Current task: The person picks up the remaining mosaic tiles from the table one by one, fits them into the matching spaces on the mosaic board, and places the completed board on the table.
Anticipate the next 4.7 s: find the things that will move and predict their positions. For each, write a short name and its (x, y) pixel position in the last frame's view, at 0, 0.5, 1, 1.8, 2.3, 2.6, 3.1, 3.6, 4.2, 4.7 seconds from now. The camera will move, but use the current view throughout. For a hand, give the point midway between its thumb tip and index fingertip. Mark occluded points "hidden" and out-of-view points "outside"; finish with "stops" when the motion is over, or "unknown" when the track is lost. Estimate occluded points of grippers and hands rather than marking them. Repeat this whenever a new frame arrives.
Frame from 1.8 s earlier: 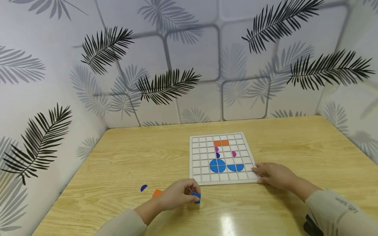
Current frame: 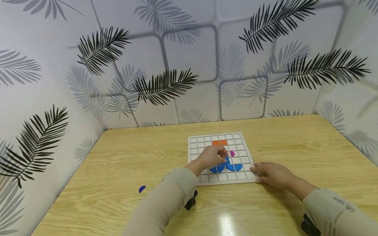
left hand: (225, 156) (226, 154) (227, 155) (227, 156) (227, 154) (224, 152) (223, 156) (212, 170) (189, 180) (180, 193)

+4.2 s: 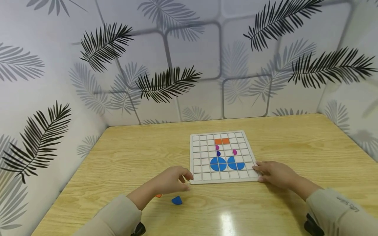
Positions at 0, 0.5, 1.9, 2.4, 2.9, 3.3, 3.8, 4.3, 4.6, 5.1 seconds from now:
light blue quarter-circle tile: (177, 201) (179, 201) (180, 199) (179, 199) (185, 197) (195, 187) (208, 177) (221, 169) (227, 164) (235, 160)
left hand: (192, 179) (182, 190) (182, 193) (181, 193) (187, 188) (198, 180) (211, 170) (220, 161) (225, 157) (233, 153)

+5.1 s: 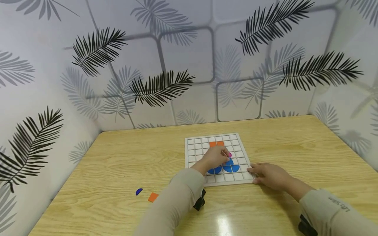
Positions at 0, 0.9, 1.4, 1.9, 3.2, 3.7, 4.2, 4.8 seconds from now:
left hand: (227, 155) (230, 155) (230, 156) (230, 155) (213, 160) (190, 167) (163, 172) (146, 180)

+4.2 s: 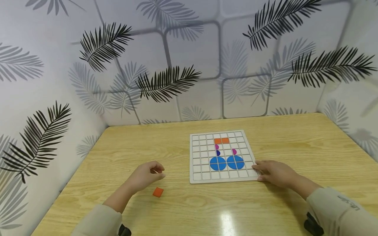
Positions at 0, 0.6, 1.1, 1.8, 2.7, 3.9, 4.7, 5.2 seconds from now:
dark blue semicircle tile: hidden (144, 185) (144, 184) (144, 187) (160, 173) (208, 154) (230, 145) (232, 147)
left hand: (168, 168) (151, 175) (148, 180) (149, 181) (164, 169) (208, 150) (228, 141) (230, 141)

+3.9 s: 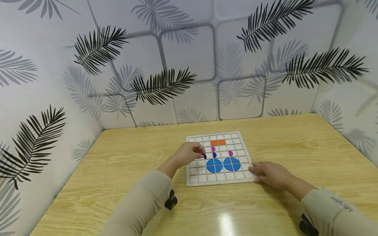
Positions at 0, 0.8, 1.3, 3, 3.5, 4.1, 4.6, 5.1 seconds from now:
dark blue semicircle tile: (204, 156) (226, 146) (229, 148) (230, 150) (229, 147) stops
left hand: (203, 152) (224, 142) (227, 142) (229, 144) (224, 140) (217, 145) (206, 154) (187, 168)

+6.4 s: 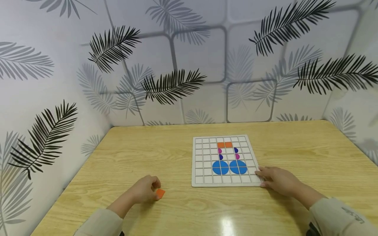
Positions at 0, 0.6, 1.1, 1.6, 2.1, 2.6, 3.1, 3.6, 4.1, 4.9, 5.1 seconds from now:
orange square tile: (160, 193) (158, 194) (158, 194) (168, 184) (190, 169) (209, 159) (223, 148) (234, 144) (237, 144) stops
left hand: (164, 188) (164, 188) (164, 188) (171, 176) (192, 162) (209, 153) (222, 144) (232, 140) stops

